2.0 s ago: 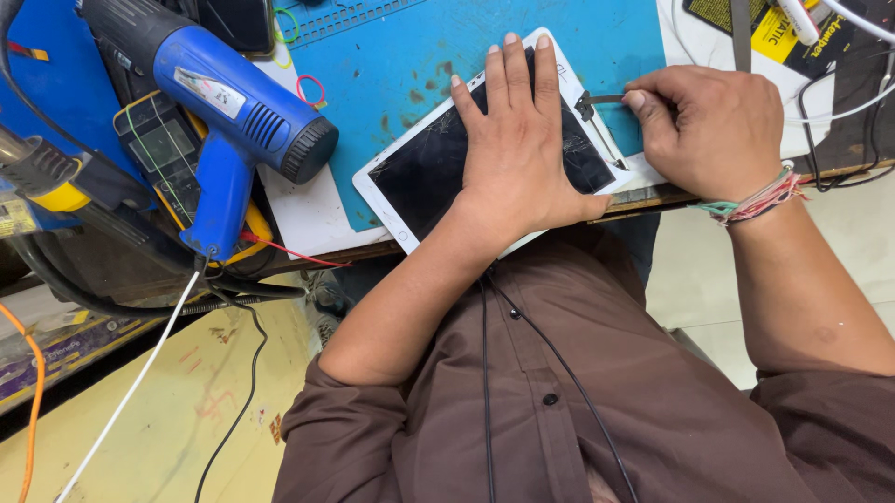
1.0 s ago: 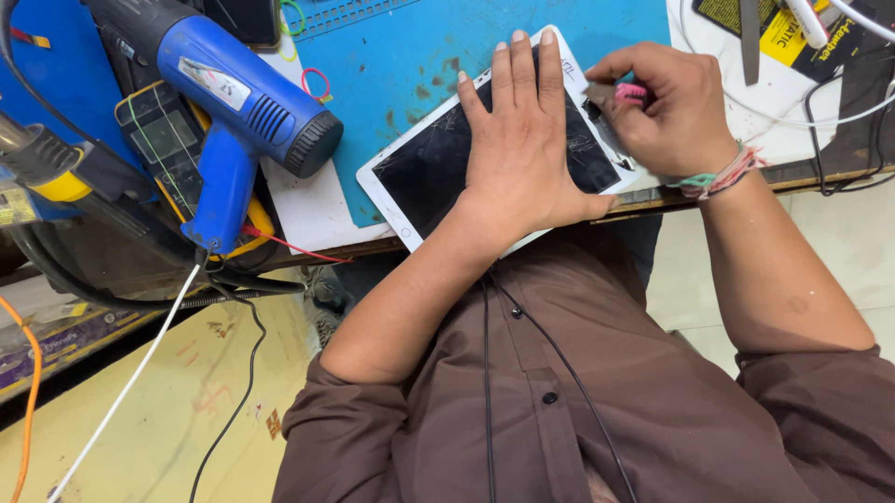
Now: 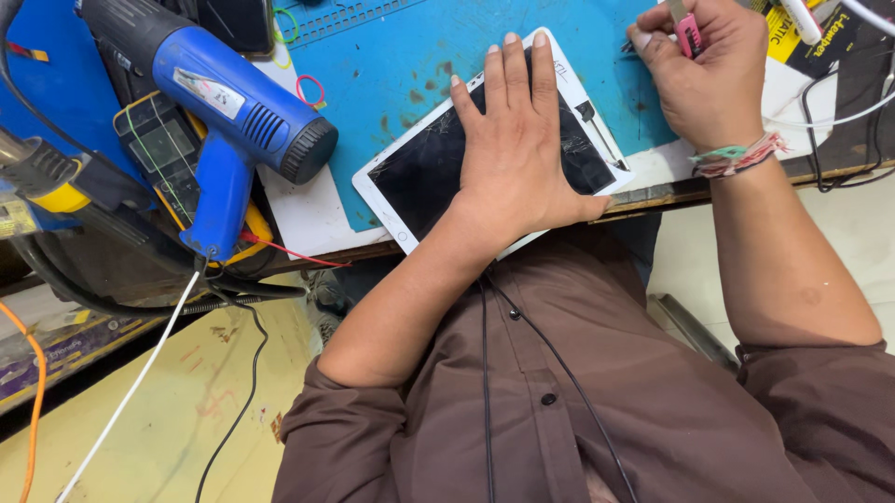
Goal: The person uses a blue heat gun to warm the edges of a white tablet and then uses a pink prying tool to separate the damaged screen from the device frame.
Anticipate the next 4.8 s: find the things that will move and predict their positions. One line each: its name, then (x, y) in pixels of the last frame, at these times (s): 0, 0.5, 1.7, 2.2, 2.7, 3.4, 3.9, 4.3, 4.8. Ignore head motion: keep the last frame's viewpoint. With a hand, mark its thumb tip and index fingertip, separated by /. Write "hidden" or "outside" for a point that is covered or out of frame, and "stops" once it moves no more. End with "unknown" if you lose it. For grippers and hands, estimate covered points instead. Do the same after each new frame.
white tablet with cracked screen: (489, 156) (489, 156) (483, 167) (484, 168) stops
pink utility knife: (688, 35) (703, 43) (638, 135) (632, 127) (632, 125) (626, 154) (608, 133) (602, 122) (606, 126)
small white glass shard: (628, 47) (636, 41) (645, 41) stops
left hand: (608, 206)/(529, 39) (603, 210)/(527, 36) (588, 226)/(542, 54) (587, 227)/(543, 54) (588, 232)/(539, 60) stops
right hand: (647, 35)/(648, 30) (647, 48)/(665, 34) (627, 139)/(632, 124) (630, 137)/(630, 120) (632, 133)/(629, 122) (623, 160)/(621, 141) (604, 140)/(607, 121) (597, 129)/(600, 113) (599, 131)/(605, 120)

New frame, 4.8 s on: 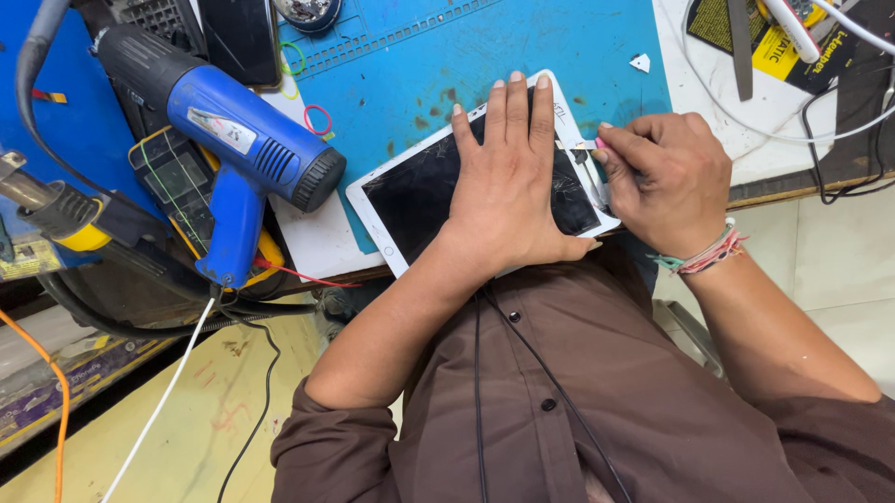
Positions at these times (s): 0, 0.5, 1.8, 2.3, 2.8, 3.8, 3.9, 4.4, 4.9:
pink utility knife: (606, 144) (607, 138) (601, 113) (619, 115) (629, 118) hidden hidden hidden hidden
blue heat gun: (232, 133) (232, 133) (232, 133) (232, 133) (237, 125) (589, 65) (581, 63) (590, 81) (604, 71)
left hand: (588, 247)/(532, 82) (588, 246)/(534, 81) (593, 239)/(528, 75) (560, 235)/(491, 100) (268, 224)/(208, 177) (497, 295)/(451, 238) (501, 287)/(444, 213) (461, 279)/(436, 219) (433, 283)/(357, 222)
right hand: (598, 149)/(605, 139) (602, 144)/(606, 132) (598, 122)/(600, 107) (622, 136)/(633, 115) (648, 143)/(665, 135) (575, 119)/outside (570, 120)/outside (569, 141)/outside (583, 135)/outside

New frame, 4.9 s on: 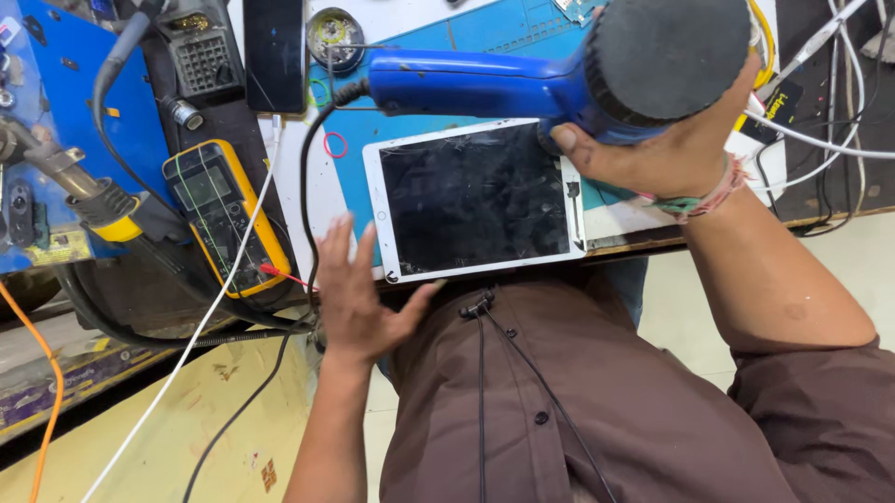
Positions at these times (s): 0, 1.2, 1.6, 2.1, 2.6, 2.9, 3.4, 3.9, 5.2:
white tablet with cracked screen: (473, 200) (445, 188) (441, 191) (450, 188) stops
blue heat gun: (594, 87) (575, 77) (565, 67) (569, 59) (567, 55) (566, 59) (572, 57) (576, 58) (576, 69)
left hand: (438, 282)/(373, 218) (478, 257)/(399, 132) (390, 215)/(300, 180) (371, 212)/(315, 176) (371, 215)/(320, 177) (376, 216)/(322, 176) stops
right hand: (577, 145)/(698, 24) (551, 131)/(659, 6) (549, 126)/(664, 5) (558, 119)/outside (561, 121)/outside (560, 121)/outside (562, 121)/outside (566, 119)/outside (570, 131)/(712, 18)

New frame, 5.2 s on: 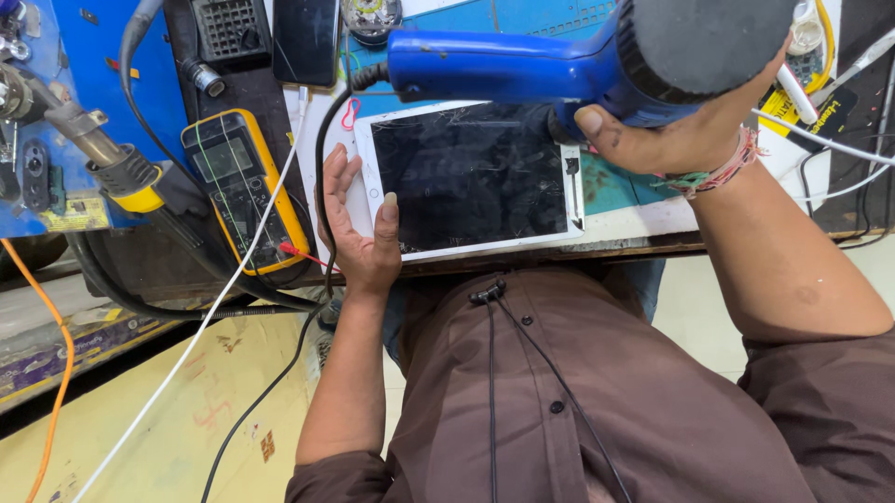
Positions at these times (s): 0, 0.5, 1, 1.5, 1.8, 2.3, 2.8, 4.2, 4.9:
pink utility knife: (624, 165) (624, 165) (624, 165) (624, 165) (624, 165) (603, 132) (607, 126) (605, 127) (600, 119)
blue heat gun: (613, 67) (612, 49) (614, 26) (465, 78) (387, 126) (288, 208) (309, 191) stops
left hand: (395, 201)/(341, 155) (395, 202)/(339, 155) (403, 201)/(345, 163) (406, 149)/(376, 74) (344, 199)/(328, 143) (282, 261)/(257, 222) (305, 255)/(251, 186) (515, 103)/(532, 74) (511, 106)/(531, 72)
right hand: (597, 130)/(766, 25) (594, 113)/(771, 11) (589, 81)/outside unknown

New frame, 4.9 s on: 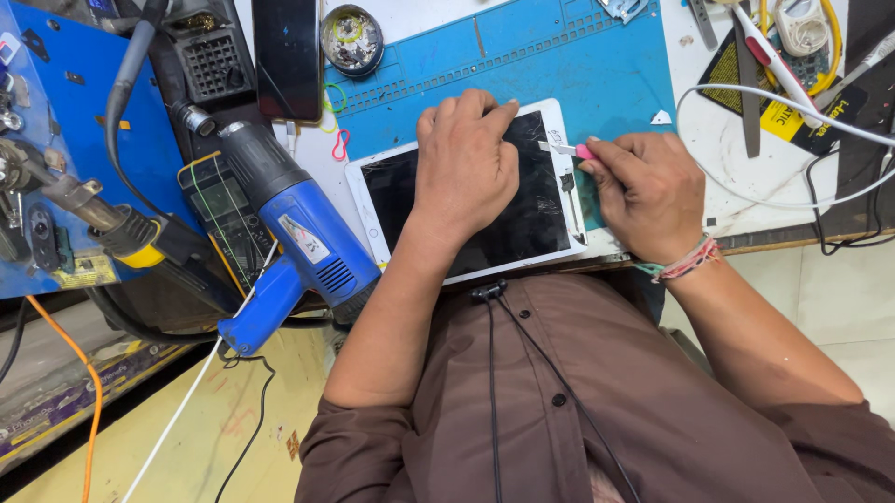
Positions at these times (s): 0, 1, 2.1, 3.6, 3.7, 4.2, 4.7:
white tablet with cracked screen: (467, 196) (469, 203) (465, 206) (464, 222) (464, 225) (474, 230) (484, 218)
pink utility knife: (590, 152) (589, 142) (574, 137) (643, 95) stops
left hand: (497, 145)/(515, 107) (496, 150)/(501, 83) (492, 151)/(494, 81) (445, 283)/(449, 277) (448, 308)/(451, 304) (463, 324)/(455, 302) (471, 326)/(454, 288)
right hand: (585, 162)/(590, 144) (590, 150)/(590, 133) (577, 140)/(574, 124) (557, 172)/(550, 134) (547, 179)/(539, 136) (567, 206)/(578, 183) (606, 230)/(610, 222)

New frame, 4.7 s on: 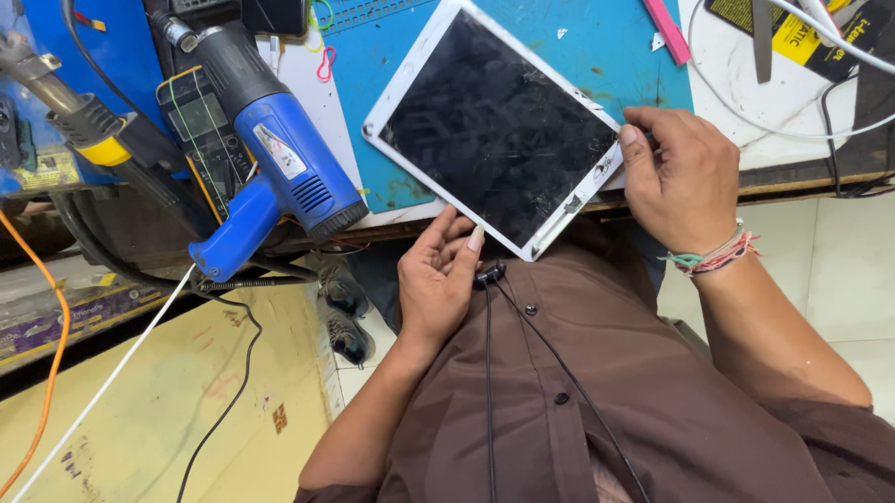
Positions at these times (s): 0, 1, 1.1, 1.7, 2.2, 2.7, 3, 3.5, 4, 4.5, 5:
white tablet with cracked screen: (495, 129) (523, 81) (520, 71) (517, 63) (520, 62) (519, 58) (522, 61) (522, 64) (524, 63) stops
pink utility knife: (663, 21) (663, 21) (663, 21) (663, 21) (663, 21) (694, 2) (694, 127) (612, 173) (605, 156) (603, 155) (620, 130)
left hand: (475, 237)/(460, 202) (411, 37)/(412, 29) (400, 43)/(396, 15) (420, 162)/(422, 130) (418, 156)/(427, 130) (421, 152)/(428, 127) (433, 150)/(440, 129) (438, 148)/(438, 131) (439, 150)/(439, 131) (443, 150)/(442, 126) (443, 152)/(441, 122)
right hand: (626, 129)/(631, 123) (541, 238)/(520, 189) (530, 233)/(507, 192) (574, 177)/(559, 159) (614, 127)/(610, 106) (711, 35)/outside (691, 123)/(693, 108) (616, 168)/(623, 146) (604, 150)/(614, 132) (606, 151)/(618, 135) (622, 129)/(637, 117)

